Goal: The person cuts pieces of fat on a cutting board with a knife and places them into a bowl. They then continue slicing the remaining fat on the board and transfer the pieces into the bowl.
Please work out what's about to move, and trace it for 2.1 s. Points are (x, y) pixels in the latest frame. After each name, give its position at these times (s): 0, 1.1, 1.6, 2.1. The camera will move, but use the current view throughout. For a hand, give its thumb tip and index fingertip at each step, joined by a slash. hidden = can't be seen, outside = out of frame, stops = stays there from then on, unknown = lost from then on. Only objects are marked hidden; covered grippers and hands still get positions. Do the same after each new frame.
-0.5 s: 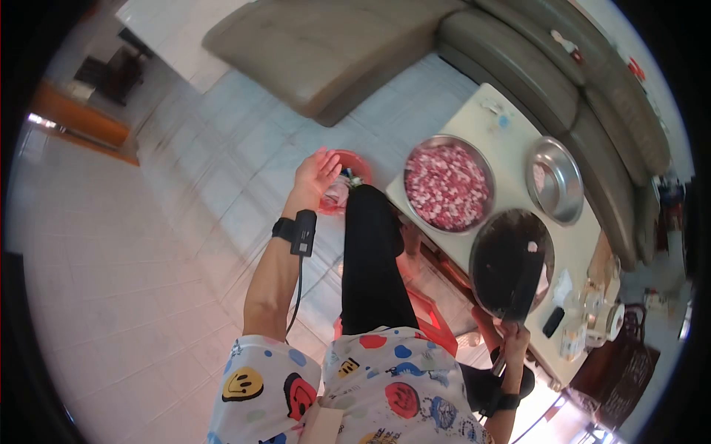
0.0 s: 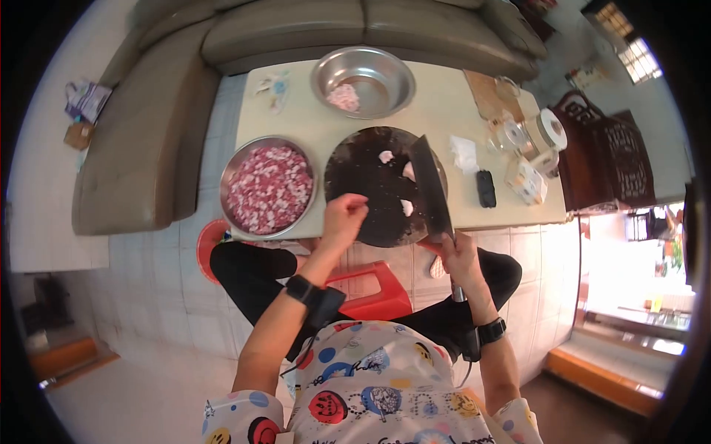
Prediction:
metal cleaver: (431, 191) (400, 211) (384, 200) (406, 207)
small piece of pork fat: (407, 208) (400, 210) (398, 210) (383, 203)
left hand: (363, 206)/(363, 196) (389, 217)/(390, 211) (389, 215)/(388, 210) (381, 212)/(380, 206)
right hand: (444, 237)/(440, 239) (425, 264)/(429, 264) (409, 248)/(411, 243) (424, 253)/(427, 257)

